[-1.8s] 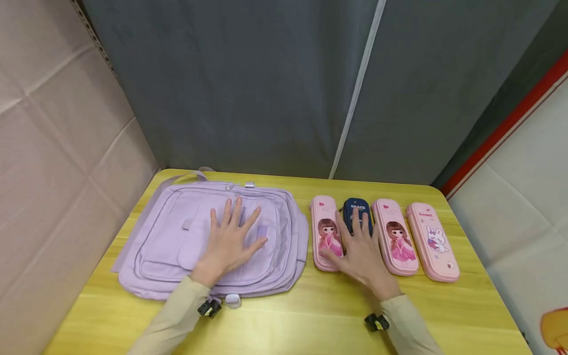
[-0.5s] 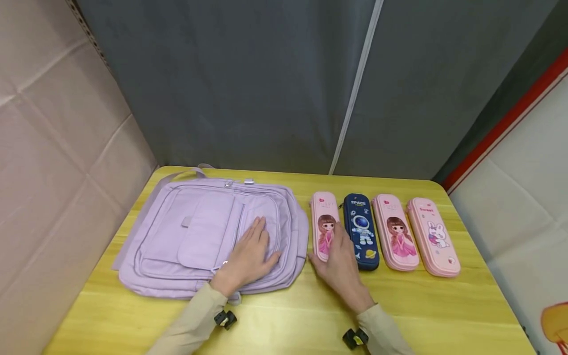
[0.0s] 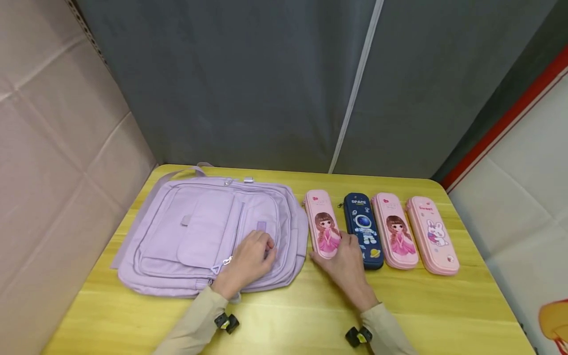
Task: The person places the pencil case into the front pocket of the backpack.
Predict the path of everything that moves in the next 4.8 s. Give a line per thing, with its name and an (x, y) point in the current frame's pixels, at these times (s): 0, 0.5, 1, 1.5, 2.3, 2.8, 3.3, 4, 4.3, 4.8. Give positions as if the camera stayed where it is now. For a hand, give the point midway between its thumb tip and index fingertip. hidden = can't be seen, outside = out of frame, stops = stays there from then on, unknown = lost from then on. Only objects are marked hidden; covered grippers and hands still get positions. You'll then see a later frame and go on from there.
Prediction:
pink princess pencil case: (323, 225) (323, 225) (323, 225) (326, 223) (321, 218) (305, 220) (273, 233) (251, 240) (248, 240) (246, 240)
left hand: (272, 251) (272, 245) (274, 236) (267, 226) (240, 207) (230, 200) (226, 197) (234, 198) (229, 197) (229, 197)
right hand: (327, 246) (329, 246) (330, 246) (335, 243) (334, 238) (322, 239) (293, 243) (268, 244) (270, 242) (279, 242)

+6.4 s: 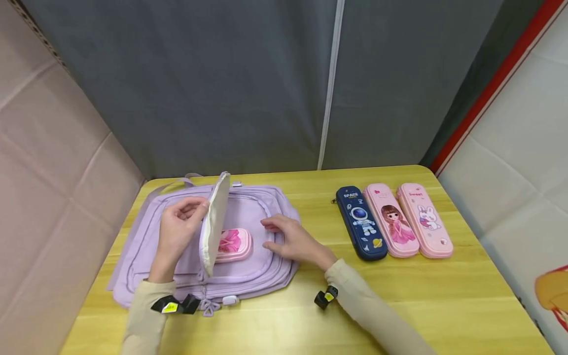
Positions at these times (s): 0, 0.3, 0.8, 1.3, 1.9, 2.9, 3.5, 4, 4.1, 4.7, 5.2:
navy astronaut pencil case: (361, 223) (361, 223) (361, 223) (361, 223) (359, 221) (351, 216) (351, 208) (337, 202) (330, 202) (285, 209) (261, 214)
right hand: (262, 235) (276, 227) (311, 216) (347, 218) (364, 230) (365, 239) (366, 227) (357, 222) (351, 222) (310, 222) (291, 217)

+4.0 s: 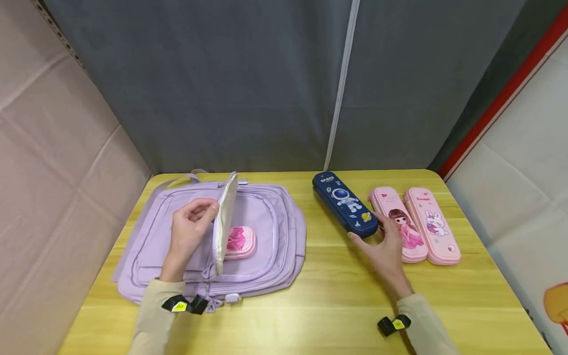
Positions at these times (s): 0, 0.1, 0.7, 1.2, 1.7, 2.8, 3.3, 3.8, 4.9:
navy astronaut pencil case: (344, 204) (337, 204) (291, 209) (267, 213) (260, 212) (243, 211) (242, 210) (237, 213) (237, 213)
left hand: (215, 206) (216, 206) (216, 206) (217, 206) (218, 207) (226, 207) (229, 208) (222, 209) (199, 209)
right hand: (363, 225) (357, 224) (316, 223) (296, 217) (290, 213) (261, 211) (249, 210) (259, 209) (352, 201)

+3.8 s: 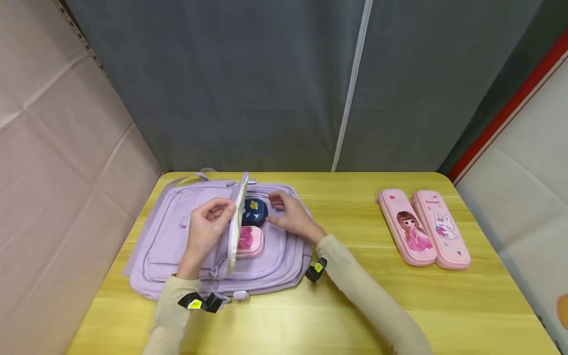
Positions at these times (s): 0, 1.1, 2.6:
pink princess pencil case: (407, 227) (407, 227) (393, 217)
left hand: (232, 206) (210, 206) (214, 197)
right hand: (267, 208) (360, 202) (409, 237)

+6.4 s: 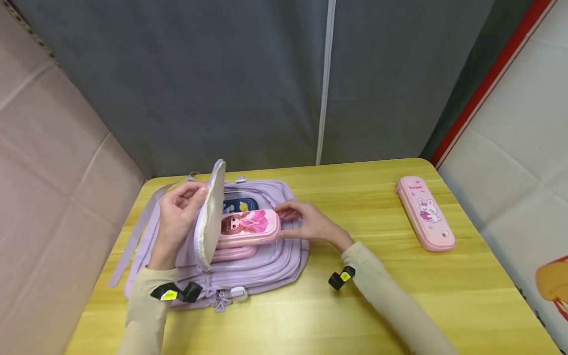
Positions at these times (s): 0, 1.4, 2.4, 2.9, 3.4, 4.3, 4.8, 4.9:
pink princess pencil case: (240, 228) (227, 225) stops
pink bunny pencil case: (426, 213) (426, 213) (426, 213) (426, 213) (426, 213) (421, 208) (411, 198) (409, 195)
right hand: (274, 224) (244, 224) (301, 207) (352, 199) (390, 201) (434, 229) (430, 220) (426, 215)

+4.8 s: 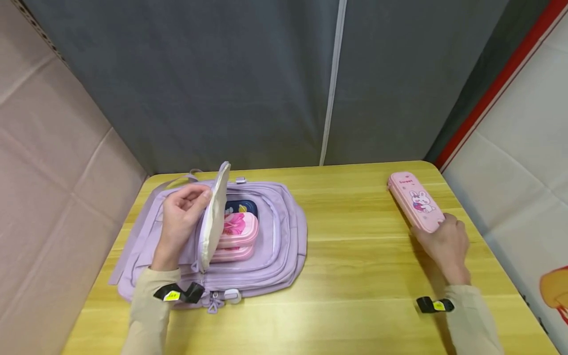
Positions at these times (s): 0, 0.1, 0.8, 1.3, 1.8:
pink bunny pencil case: (416, 202) (415, 199) (392, 190) (349, 188) (298, 193)
right hand: (434, 224) (431, 219) (417, 203) (377, 198) (326, 197)

